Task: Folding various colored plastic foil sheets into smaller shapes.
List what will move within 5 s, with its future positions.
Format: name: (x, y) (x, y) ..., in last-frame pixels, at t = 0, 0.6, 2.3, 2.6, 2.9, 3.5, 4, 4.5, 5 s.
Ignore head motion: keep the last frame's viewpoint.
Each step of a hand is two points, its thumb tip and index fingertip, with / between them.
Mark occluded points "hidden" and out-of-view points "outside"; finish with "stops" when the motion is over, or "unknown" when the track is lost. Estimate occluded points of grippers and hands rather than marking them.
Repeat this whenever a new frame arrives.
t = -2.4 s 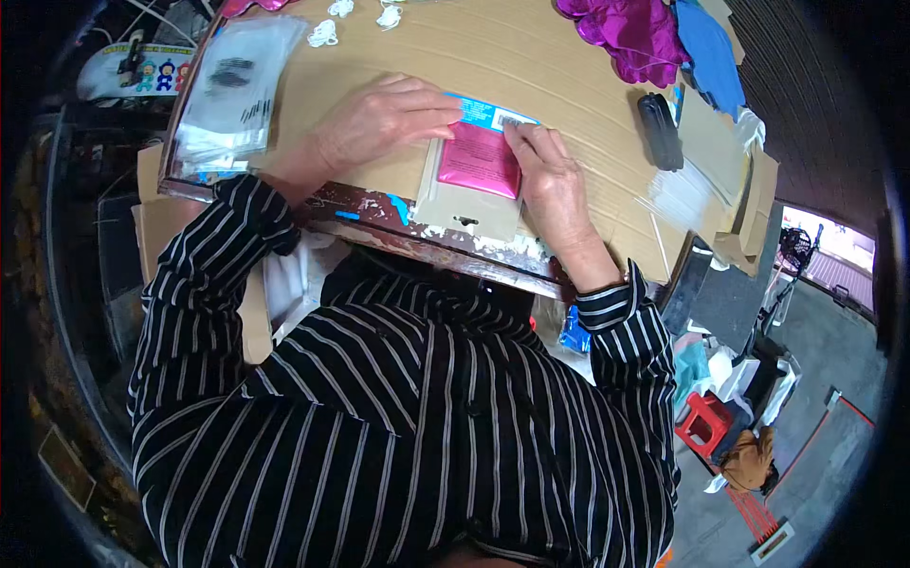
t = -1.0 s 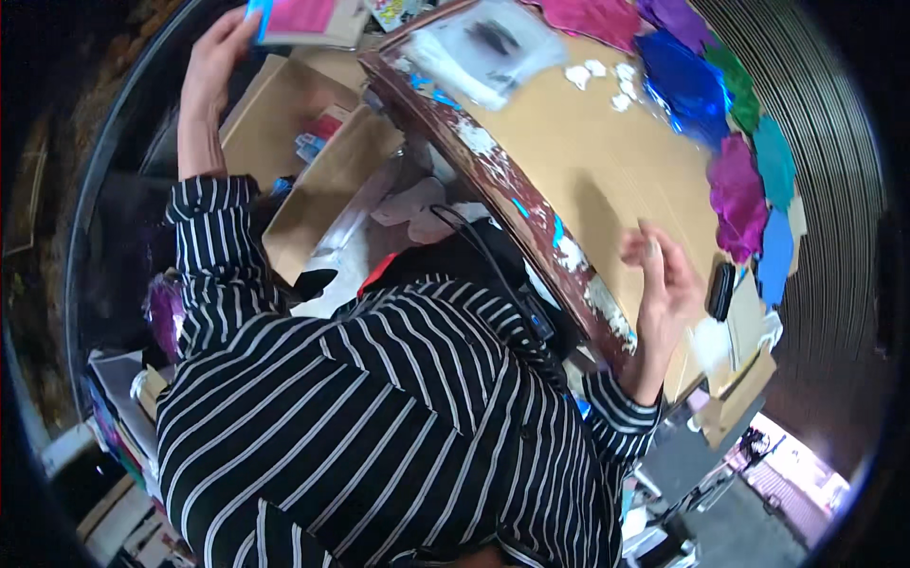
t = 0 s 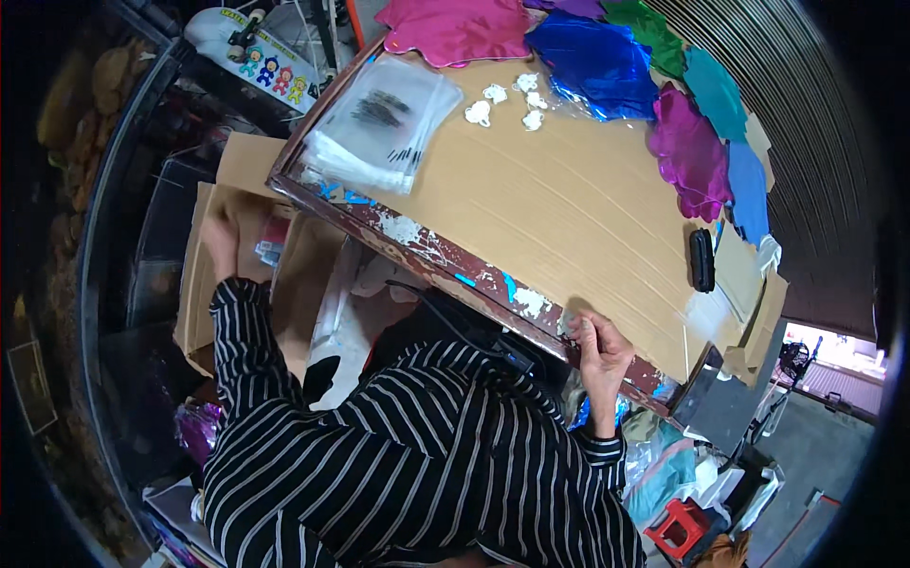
pink foil sheet: (455, 26) (468, 14) outside outside (705, 77) (548, 224) (597, 221) (665, 276) (656, 280)
left hand: (228, 206)/(225, 206) (461, 57)/(453, 43) outside unknown
right hand: (584, 320)/(579, 309) (590, 323)/(588, 313) (422, 69)/(432, 37) (449, 46)/(461, 26) (578, 117)/(520, 108) (700, 271)/(630, 237) (665, 261)/(656, 244) (673, 295)/(667, 288) (663, 298)/(661, 292)

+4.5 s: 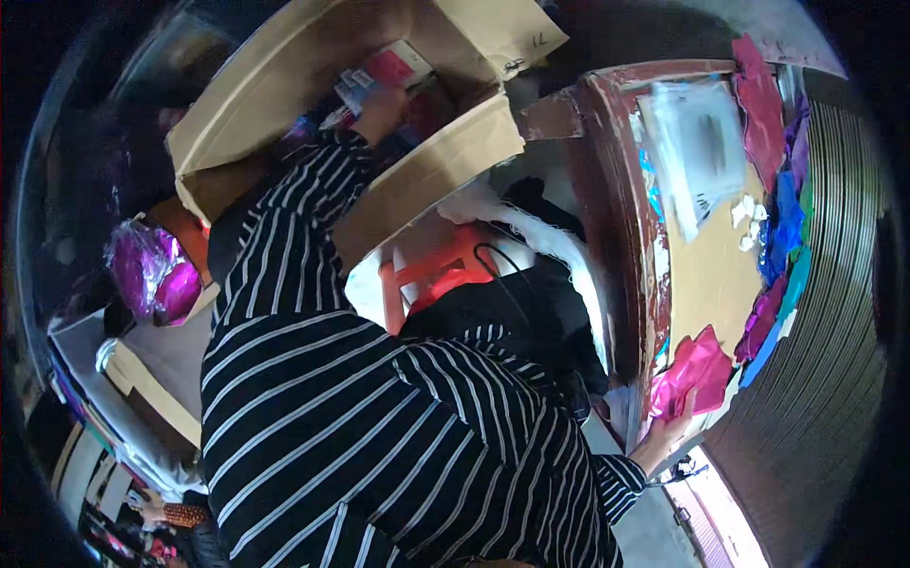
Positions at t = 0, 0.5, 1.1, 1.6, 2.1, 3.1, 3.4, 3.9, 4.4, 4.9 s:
retail packet with folded pink foil: (385, 70) (380, 73) (374, 72) (395, 64) (357, 81) hidden hidden hidden hidden hidden
pink foil sheet: (694, 375) (690, 375) (690, 370) (695, 368) (694, 347) (705, 339) (703, 347) (707, 341) stops
left hand: (404, 108)/(402, 98) (386, 119)/(386, 104) (383, 123)/(377, 106) (344, 70)/(356, 69) (348, 75)/(339, 70) (701, 280)/(695, 263) (703, 281)/(692, 270) (765, 245)/(764, 233) (767, 223)/(767, 211) (768, 222)/(764, 213)
right hand: (692, 393)/(687, 382) (689, 393)/(683, 383) (664, 403)/(689, 384) (663, 407)/(690, 380) (678, 383)/(687, 366) (695, 388)/(697, 383) (672, 339)/(701, 322) unknown

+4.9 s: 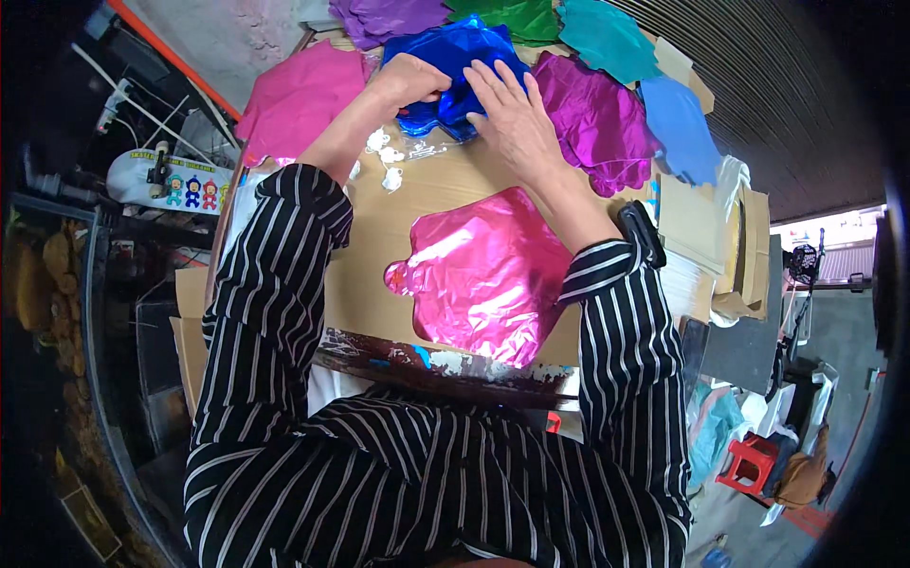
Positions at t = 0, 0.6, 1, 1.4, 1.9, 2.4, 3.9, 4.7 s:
royal blue foil sheet: (455, 74) (455, 45) (504, 129) (551, 235) (508, 238) (420, 204) stops
magenta foil sheet: (594, 121) (594, 121) (594, 121) (594, 121) (594, 121) (594, 121) hidden (504, 253)
left hand: (449, 84)/(443, 86) (429, 2)/outside outside (466, 315)/(487, 315) (442, 322)/(455, 311) (536, 220)/(538, 208) outside (464, 338)/(476, 322)
right hand: (467, 116)/(470, 75) (439, 106)/(444, 80) (456, 77)/(457, 69) (661, 235)/(599, 220) (571, 275)/(586, 267) (484, 323)/(493, 268) (587, 142)/(589, 116) (555, 292)/(568, 301)

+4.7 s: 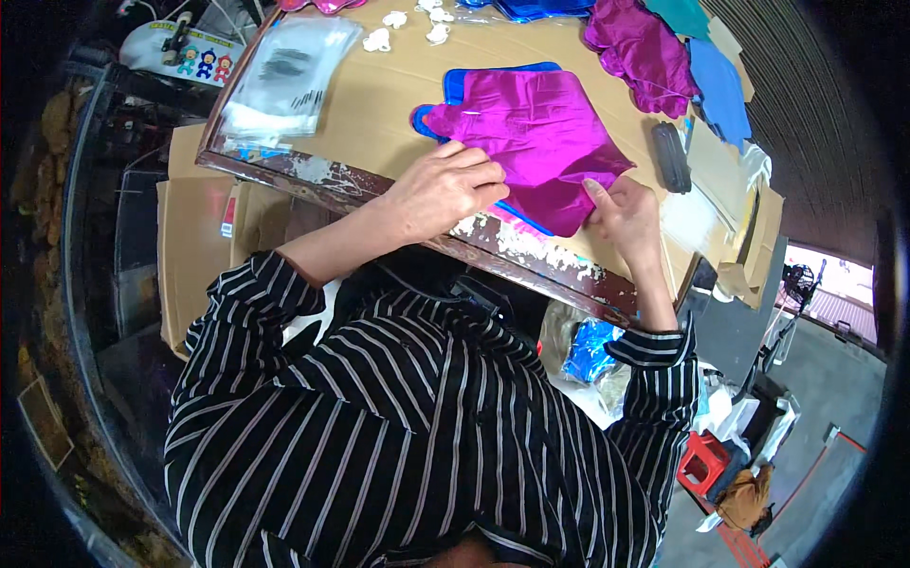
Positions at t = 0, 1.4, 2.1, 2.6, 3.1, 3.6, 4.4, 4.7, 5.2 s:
magenta foil sheet: (533, 145) (489, 72) stops
light blue foil sheet: (719, 88) (727, 102) (737, 95) (701, 117) (629, 160) (555, 152) (550, 161) (530, 156) (530, 156)
left hand: (483, 205)/(499, 191) (717, 114)/(708, 102) (729, 99)/(729, 90) (793, 52)/(788, 43) (542, 130)/(558, 147) (383, 102)/(397, 77) (432, 134)/(451, 87) (429, 30)/(439, 13) outside
right hand: (583, 186)/(593, 200) (720, 248)/(735, 224) (699, 112)/(701, 97) (703, 104)/(702, 92) (721, 166)/(681, 160) (611, 179)/(608, 176) (616, 185)/(614, 177) (573, 178)/(604, 128) (486, 209)/(508, 149)

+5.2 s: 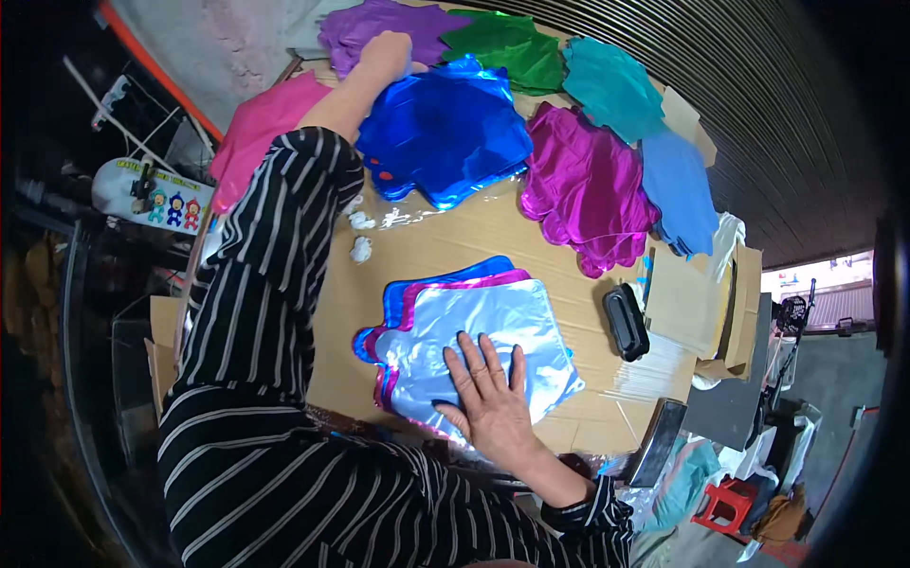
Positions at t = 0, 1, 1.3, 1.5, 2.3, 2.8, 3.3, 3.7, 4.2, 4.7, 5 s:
royal blue foil sheet: (397, 298) (397, 298) (397, 298) (397, 298) (397, 298) (413, 282) (397, 324) (485, 264) stops
light blue foil sheet: (476, 355) (476, 355) (476, 355) (476, 355) (476, 355) (476, 355) (400, 353) (385, 366) stops
purple foil sheet: (387, 31) (366, 26) (472, 77) (559, 300) (515, 343) (522, 339) (499, 335) (499, 319) (472, 345) stops
left hand: (421, 62)/(405, 53) outside/(308, 2) (456, 101)/(464, 79) (467, 358)/(490, 350) (431, 409)/(427, 378) (382, 341)/(371, 322) (383, 300)/(369, 288) (372, 284)/(370, 265) (340, 280)/(341, 273) (438, 93)/(435, 87) (517, 76)/(514, 72)
right hand: (438, 409)/(451, 351) (436, 410)/(446, 354) (491, 409)/(503, 336) (666, 348)/(612, 313) (564, 340)/(563, 332) (570, 339)/(568, 327) (547, 338)/(545, 326) (549, 322)/(549, 314) (508, 349)/(532, 302) (457, 406)/(467, 352) (487, 384)/(499, 356)

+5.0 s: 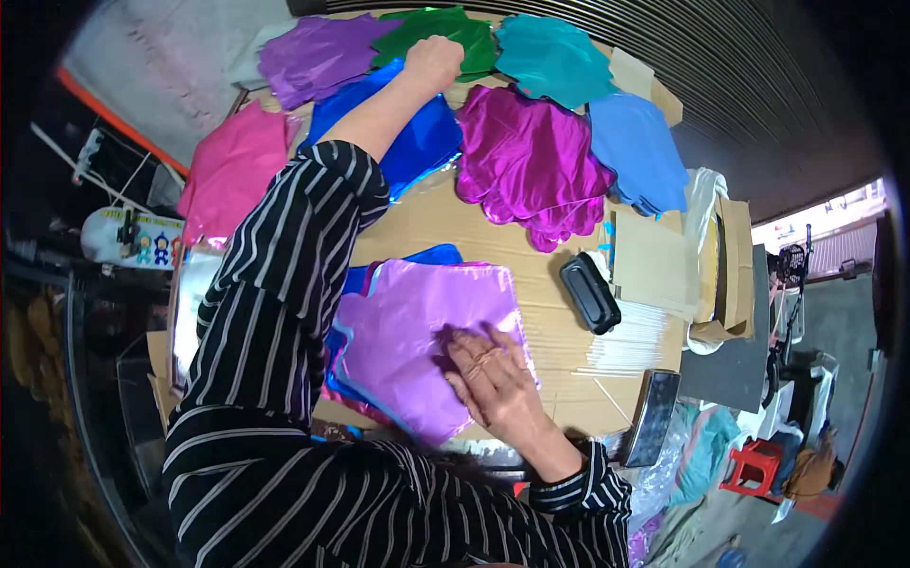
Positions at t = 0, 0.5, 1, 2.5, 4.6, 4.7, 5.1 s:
green foil sheet: (438, 37) (438, 37) (442, 50) (471, 68) hidden hidden (110, 329)
left hand: (452, 68)/(450, 65) (460, 61)/(448, 56) (450, 57)/(427, 40) (468, 54)/(457, 54) outside outside (362, 215)/(380, 193)
right hand: (449, 376)/(454, 346) (452, 402)/(447, 375) (454, 403)/(444, 376) (456, 402)/(449, 378) (428, 77)/(435, 63) (424, 81)/(435, 63) (544, 61)/(453, 101)

